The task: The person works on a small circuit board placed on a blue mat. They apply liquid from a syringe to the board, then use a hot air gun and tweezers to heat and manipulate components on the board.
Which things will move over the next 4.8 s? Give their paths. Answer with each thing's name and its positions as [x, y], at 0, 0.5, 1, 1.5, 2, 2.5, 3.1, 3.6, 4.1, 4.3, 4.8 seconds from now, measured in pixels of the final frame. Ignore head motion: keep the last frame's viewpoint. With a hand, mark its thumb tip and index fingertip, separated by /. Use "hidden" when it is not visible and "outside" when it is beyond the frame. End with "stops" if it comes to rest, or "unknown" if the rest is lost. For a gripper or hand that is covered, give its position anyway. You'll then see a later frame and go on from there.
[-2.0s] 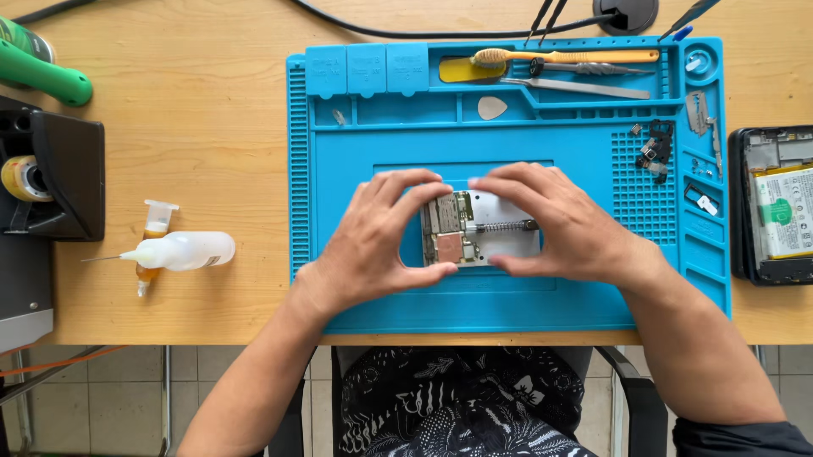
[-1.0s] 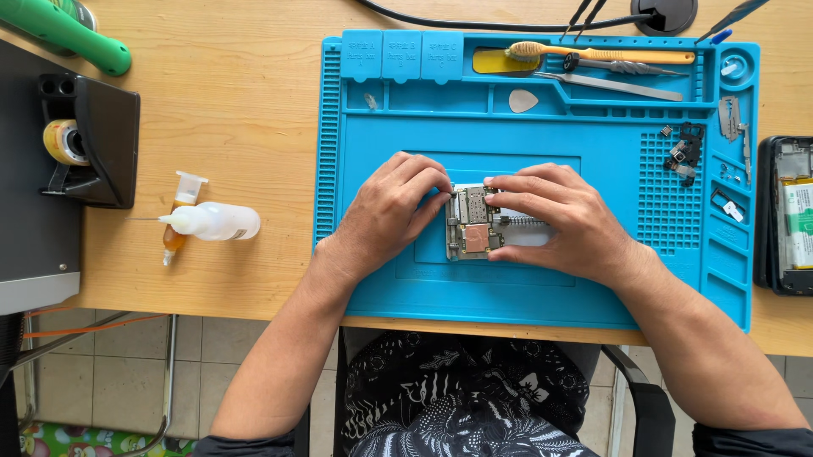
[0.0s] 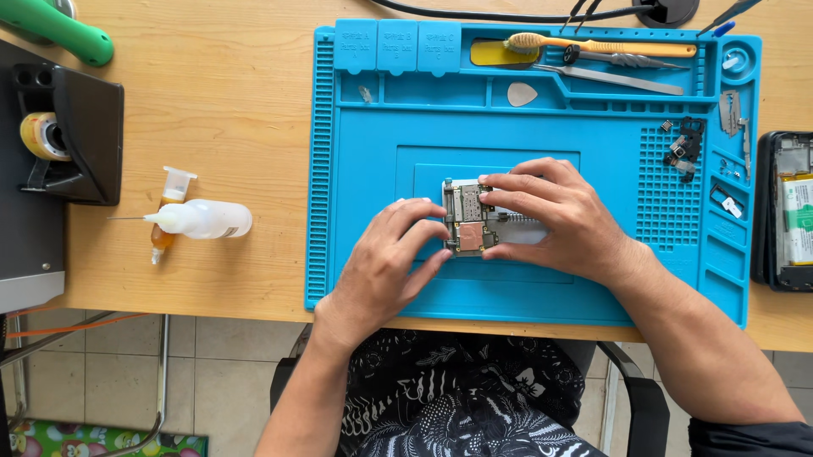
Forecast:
left hand: [445, 249]/[447, 236] [447, 247]/[440, 247] [448, 251]/[441, 249] [467, 252]/[482, 172] [466, 252]/[476, 179] [466, 252]/[475, 182] [476, 262]/[491, 190] [476, 256]/[493, 212] [477, 254]/[495, 209] [482, 257]/[498, 200] [466, 260]/[477, 181]
right hand: [481, 250]/[480, 199] [480, 249]/[479, 201] [481, 251]/[479, 201] [485, 253]/[488, 175] [506, 219]/[513, 214] [496, 219]/[501, 214] [492, 222]/[498, 198] [492, 223]/[495, 184] [545, 216]/[547, 205] [527, 216]/[531, 203] [526, 222]/[529, 213]

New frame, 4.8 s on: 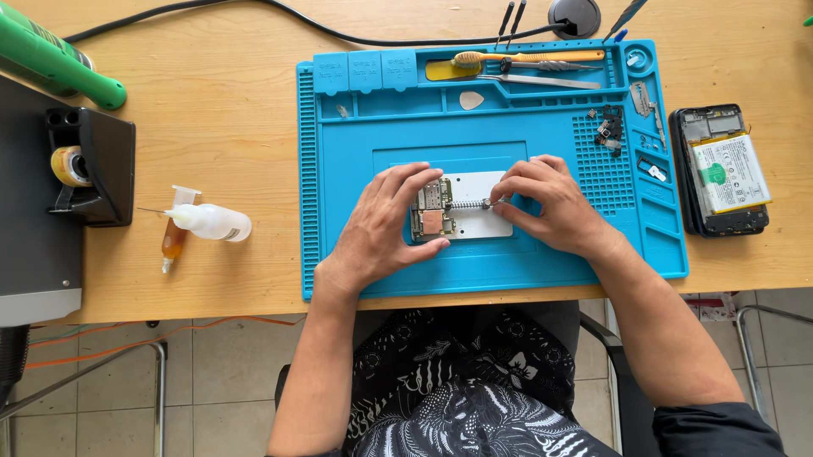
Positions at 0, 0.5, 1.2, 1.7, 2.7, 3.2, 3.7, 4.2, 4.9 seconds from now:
silver metal board holder with spring: [465, 206] [467, 207] [481, 207] [484, 208] [466, 205] stops
left hand: [442, 244]/[442, 173] [450, 214]/[447, 193] [477, 203]/[470, 209] [484, 202]/[467, 208] [455, 199]/[445, 165] [421, 252]/[407, 168] [424, 250]/[420, 165] stops
right hand: [491, 208]/[491, 200] [494, 206]/[484, 199] [493, 206]/[482, 196] [493, 206]/[482, 197] [492, 209]/[489, 196] [492, 202]/[492, 194] [486, 196]/[489, 199] [492, 203]/[496, 201] [496, 202]/[494, 173]

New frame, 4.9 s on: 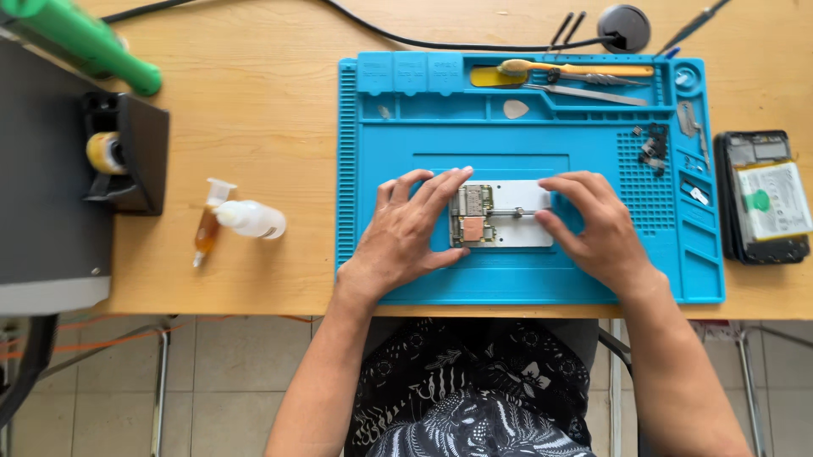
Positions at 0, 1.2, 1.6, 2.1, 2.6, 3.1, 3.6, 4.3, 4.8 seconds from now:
amber flux syringe: [210, 222] [199, 318] [538, 103] [515, 119] [519, 122] [541, 145] [530, 126] [560, 90] [458, 105]
small white syringe cap: [198, 260] hidden [498, 114] [481, 116] [488, 116] [512, 149] [494, 124] [427, 114] [430, 103]
left hand: [460, 257]/[468, 172] [200, 342]/[164, 341] [519, 121]/[515, 95] [488, 111]/[477, 125] [482, 107]/[476, 137] [508, 156]/[494, 166] [481, 113]/[470, 161] [424, 113]/[407, 127] [486, 104]/[487, 108]
right hand: [538, 213]/[539, 184] [580, 203]/[576, 182] [573, 88]/[558, 75] [553, 105]/[532, 107] [551, 116]/[528, 97] [566, 119]/[541, 141] [557, 125]/[536, 111] [584, 96]/[575, 76] [547, 116]/[551, 98]

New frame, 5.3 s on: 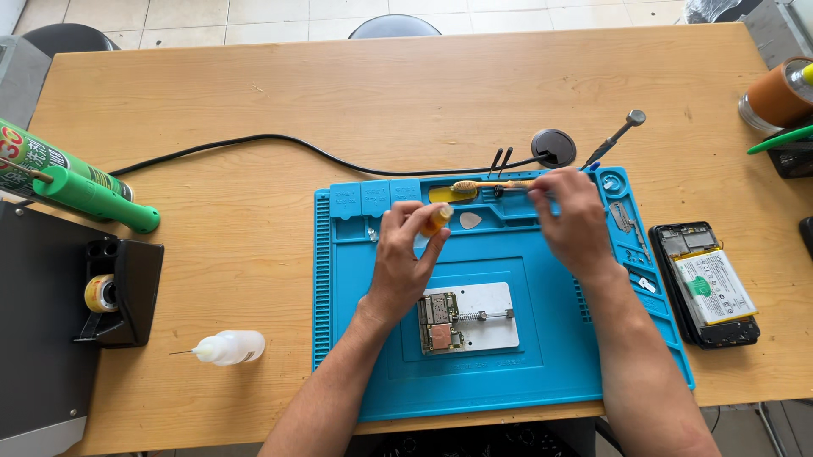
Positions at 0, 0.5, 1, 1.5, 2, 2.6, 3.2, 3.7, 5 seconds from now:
amber flux syringe: [436, 221] [417, 217] [493, 256] [503, 290] [477, 303] [476, 301] [477, 307] stops
long silver tweezers: [533, 189] [528, 201] [559, 204] [543, 195] [501, 215] [501, 217] [513, 217] [503, 219] [498, 221]
left hand: [447, 229]/[444, 208] [432, 222]/[422, 202] [506, 275]/[493, 239] [383, 189]/[388, 179] [403, 199]/[418, 198] stops
right hand: [532, 190]/[532, 189] [543, 204]/[545, 193] [555, 215]/[532, 216] [549, 216]/[531, 220] [530, 224]/[505, 225] [523, 226]/[505, 225] [533, 229]/[514, 242] [523, 229]/[506, 243] [521, 227]/[506, 235]

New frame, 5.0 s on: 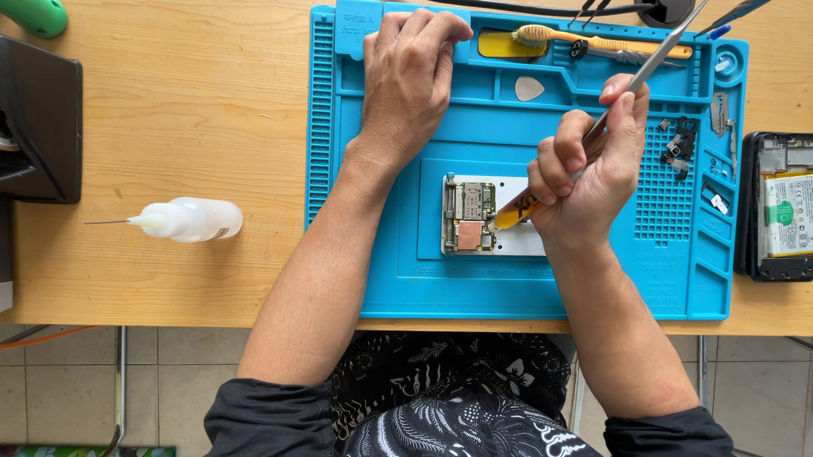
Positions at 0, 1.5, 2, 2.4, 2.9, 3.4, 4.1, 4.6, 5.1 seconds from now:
amber flux syringe: [523, 206] [519, 208] [520, 200] [529, 207] [536, 205] [537, 202] [522, 206] [523, 205] [561, 196]
long silver tweezers: [648, 70] [636, 71] [633, 68] [665, 76] [673, 63] [703, 77] [661, 76] [667, 78] [719, 91]
left hand: [453, 41]/[470, 39] [452, 51]/[472, 43] [446, 53]/[471, 40] stops
right hand: [630, 99]/[601, 108] [618, 101]/[595, 104] [606, 102]/[619, 42] [664, 99]/[628, 89] [652, 100]/[643, 53] [699, 103]/[651, 118] [658, 98]/[616, 115] [664, 103]/[618, 120] [735, 99]/[685, 100]

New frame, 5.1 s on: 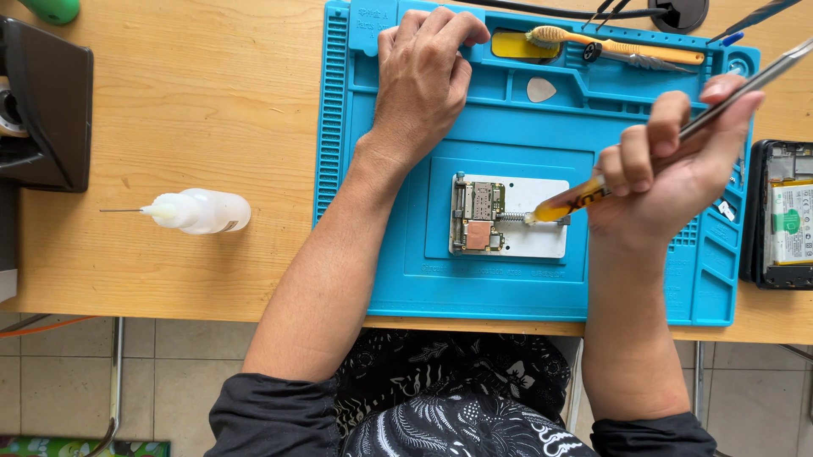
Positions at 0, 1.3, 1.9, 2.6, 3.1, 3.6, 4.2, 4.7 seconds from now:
small circuit board with copper shield: [480, 217] [480, 217] [480, 217] [471, 204] [479, 219] [491, 189] stops
silver metal board holder with spring: [508, 217] [508, 217] [508, 217] [504, 209] [492, 195] [501, 172] stops
amber flux syringe: [574, 198] [147, 84] [119, 67] stops
long silver tweezers: [737, 96] [765, 88] [712, 121] [511, 209] [501, 197] [571, 137] [556, 134] [558, 125]
white squeeze bottle with needle tip: [201, 212] [201, 212] [201, 212] [139, 136] [156, 120] stops
left hand: [457, 57]/[484, 41] [105, 65]/[130, 74] outside [187, 170]/[91, 133] [140, 234]/[105, 212] outside outside outside
right hand: [754, 105]/[702, 105] [723, 96]/[698, 106] [670, 108]/[644, 156] [515, 216]/[524, 213] [511, 205]/[498, 190] [543, 128]/[548, 128] [534, 141]/[537, 137] [537, 128]/[543, 127]

